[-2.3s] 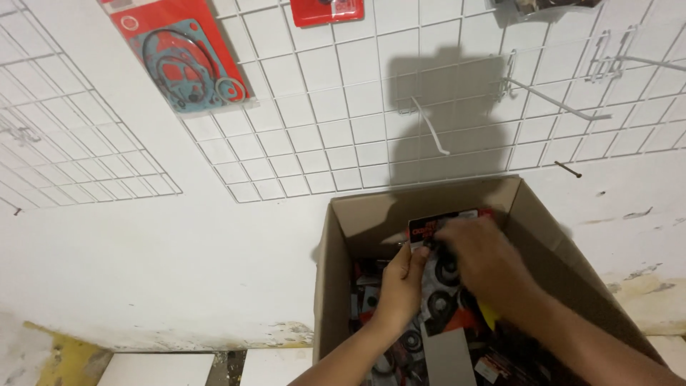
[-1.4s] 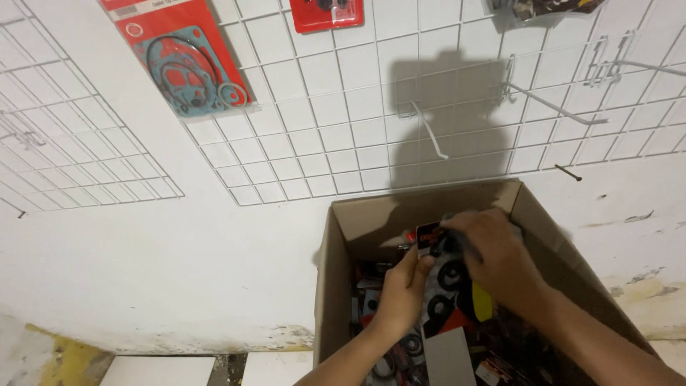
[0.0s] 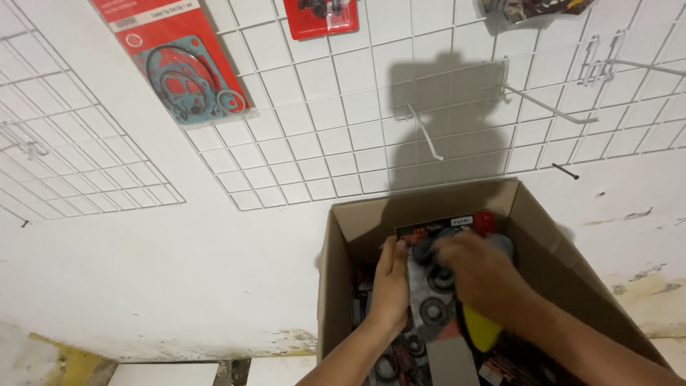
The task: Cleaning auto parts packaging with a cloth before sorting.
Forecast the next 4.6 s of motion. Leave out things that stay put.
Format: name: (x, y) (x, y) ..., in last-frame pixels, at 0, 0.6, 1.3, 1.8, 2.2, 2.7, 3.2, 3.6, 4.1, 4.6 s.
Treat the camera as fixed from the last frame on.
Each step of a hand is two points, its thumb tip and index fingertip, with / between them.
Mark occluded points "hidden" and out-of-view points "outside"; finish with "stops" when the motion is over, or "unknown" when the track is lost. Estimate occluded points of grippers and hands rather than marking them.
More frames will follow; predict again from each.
black, grey and orange oil seal pack: (437, 283) (434, 289) (442, 285) (436, 292) (402, 261) (419, 271) (426, 248) (425, 248) (426, 238) (417, 244)
yellow and grey cloth: (480, 311) (481, 295) (488, 287) (480, 304) (478, 321) (468, 312) (465, 294) (452, 290) (458, 287) (453, 278)
left hand: (400, 245)/(394, 238) (403, 248)/(399, 237) (407, 249)/(406, 236) (413, 252)/(410, 236) (353, 235)/(374, 236) (380, 242)/(399, 236) (392, 235)/(429, 238) (394, 238)/(441, 244) (393, 235)/(437, 237) (408, 250)/(437, 255)
right hand: (460, 268)/(443, 258) (445, 278)/(444, 270) (470, 256)/(462, 223) (452, 276)/(431, 251) (455, 281)/(435, 273) (446, 310)/(422, 297) (452, 267)/(439, 236) (466, 269)/(429, 231) (456, 259)/(426, 244) (458, 249)/(473, 212)

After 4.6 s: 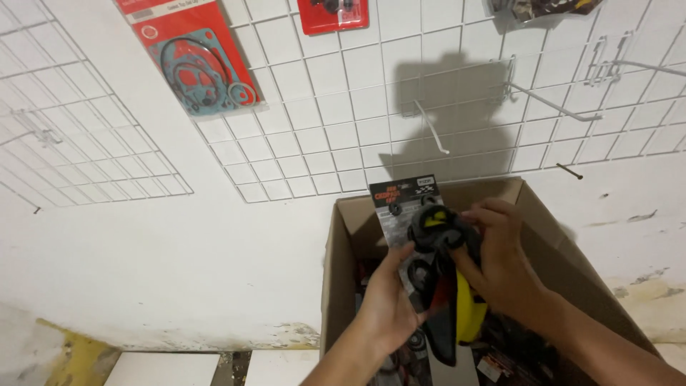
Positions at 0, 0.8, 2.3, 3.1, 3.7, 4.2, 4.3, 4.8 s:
black, grey and orange oil seal pack: (416, 242) (420, 249) (413, 268) (395, 252) (413, 268) (420, 272) (409, 264) (408, 265)
yellow and grey cloth: (450, 277) (426, 298) (450, 297) (437, 280) (426, 263) (437, 242) (445, 275) (446, 289)
left hand: (407, 248)/(435, 253) (405, 286)/(413, 263) (381, 272)/(413, 264) (371, 269)/(391, 247) (365, 270)/(420, 259) (387, 277)/(417, 263) (373, 278)/(398, 275) (360, 277)/(399, 264)
right hand: (456, 248)/(471, 212) (432, 303)/(411, 256) (433, 246)/(421, 205) (470, 270)/(428, 237) (442, 287)/(416, 249) (433, 265)/(402, 227) (408, 342)/(384, 291) (419, 333)/(384, 298)

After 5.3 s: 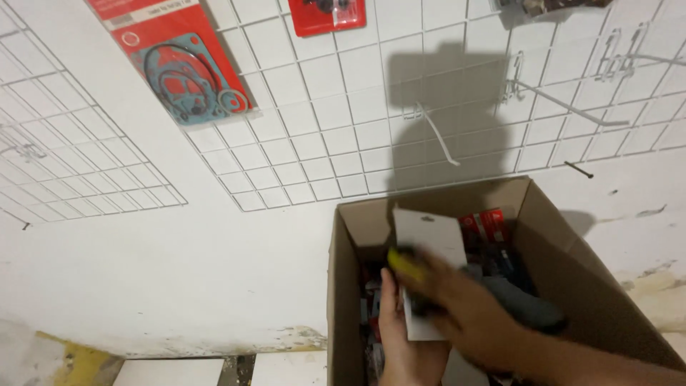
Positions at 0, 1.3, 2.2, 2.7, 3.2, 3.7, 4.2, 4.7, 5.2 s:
black, grey and orange oil seal pack: (433, 272) (445, 284) (426, 276) (422, 272) (414, 274) (415, 270) (416, 274) (430, 280) (431, 279)
yellow and grey cloth: (472, 292) (473, 266) (460, 253) (488, 247) (444, 293) (458, 305) (466, 288) (479, 273) (464, 283)
left hand: (385, 273)/(427, 255) (432, 323)/(437, 265) (404, 307)/(415, 276) (394, 300)/(407, 279) (388, 295)/(411, 271) (376, 289)/(402, 269) (381, 291)/(406, 273) (397, 295)/(417, 273) (400, 296)/(423, 275)
right hand: (441, 324)/(398, 269) (444, 296)/(403, 245) (463, 264)/(444, 230) (498, 249)/(493, 197) (457, 323)/(410, 284) (461, 351)/(424, 317) (470, 337)/(444, 317) (463, 305)/(440, 293) (451, 331)/(417, 313)

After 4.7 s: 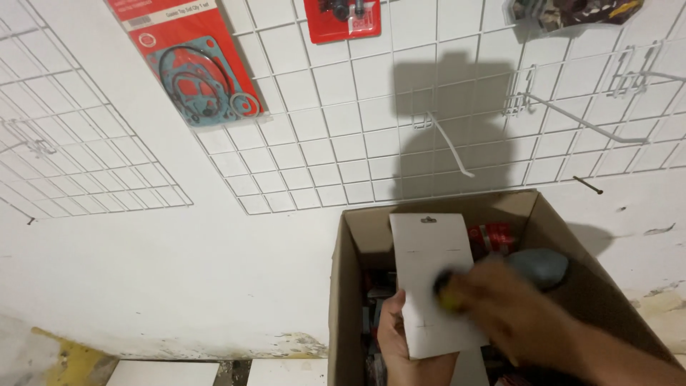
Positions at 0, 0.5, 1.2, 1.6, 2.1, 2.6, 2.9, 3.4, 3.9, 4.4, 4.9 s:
black, grey and orange oil seal pack: (437, 284) (439, 283) (454, 293) (454, 294) (441, 288) (438, 288) (447, 295) (434, 289) stops
yellow and grey cloth: (488, 279) (472, 289) (457, 245) (472, 252) (451, 297) (459, 316) (455, 254) (455, 281) (457, 290) (465, 304) (461, 304)
left hand: (403, 297)/(424, 276) (406, 298)/(430, 279) (439, 355)/(422, 254) (439, 351)/(417, 252) (398, 286)/(417, 254) (397, 285)/(414, 252) (406, 284)/(419, 253) (395, 275)/(438, 270) (401, 275)/(439, 264) (395, 275)/(426, 265) (393, 270)/(412, 250)
right hand: (471, 311)/(448, 297) (457, 336)/(423, 317) (469, 255)/(448, 229) (447, 259)/(423, 239) (439, 304)/(431, 317) (453, 323)/(448, 334) (472, 276)/(455, 257) (428, 288)/(422, 268) (428, 283)/(436, 279) (432, 312)/(413, 276) (434, 319)/(410, 281)

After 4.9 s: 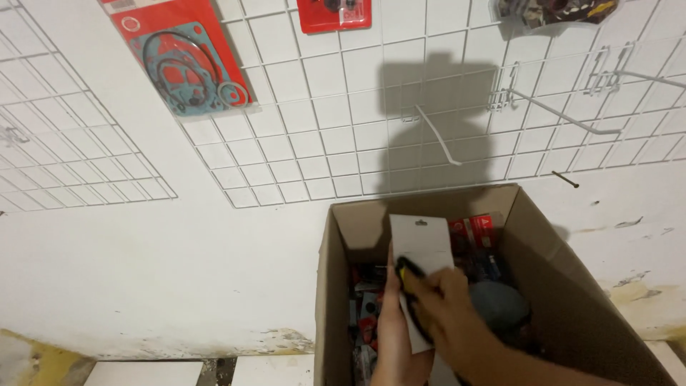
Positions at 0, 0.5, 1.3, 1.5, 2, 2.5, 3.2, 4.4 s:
black, grey and orange oil seal pack: (426, 281) (430, 283) (424, 279) (430, 281) (428, 260) (429, 260) (428, 263) (421, 258)
yellow and grey cloth: (456, 298) (468, 282) (444, 330) (457, 275) (465, 345) (500, 313) (508, 315) (503, 335)
left hand: (390, 266)/(407, 246) (394, 268)/(402, 248) (381, 270)/(419, 260) (394, 267)/(406, 243) (430, 292)/(382, 239) (403, 275)/(402, 255) (408, 279)/(411, 259) (399, 280)/(413, 263)
right hand: (430, 314)/(405, 277) (447, 232)/(441, 211) (430, 337)/(436, 341) (459, 270)/(441, 239) (469, 307)/(466, 269) (508, 273)/(517, 245) (466, 324)/(453, 294) (474, 344)/(449, 326)

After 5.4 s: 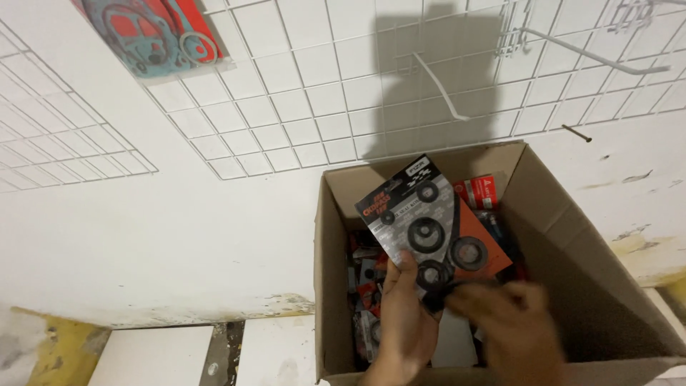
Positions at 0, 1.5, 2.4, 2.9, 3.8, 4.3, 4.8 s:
black, grey and orange oil seal pack: (432, 234) (456, 253) (435, 247) (426, 240) (440, 244) (434, 246) (443, 253)
yellow and grey cloth: (461, 300) (488, 274) (473, 290) (459, 314) (454, 323) (456, 302) (473, 330)
left hand: (402, 256)/(419, 235) (437, 267)/(430, 244) (379, 258)/(406, 220) (392, 251)/(396, 228) (402, 252)/(421, 234) (399, 252)/(418, 231) (407, 257)/(425, 237)
right hand: (477, 320)/(452, 302) (495, 243)/(459, 202) (447, 319)/(414, 292) (468, 325)/(441, 303) (467, 319)/(436, 297) (474, 317)/(450, 285) (491, 291)/(465, 275)

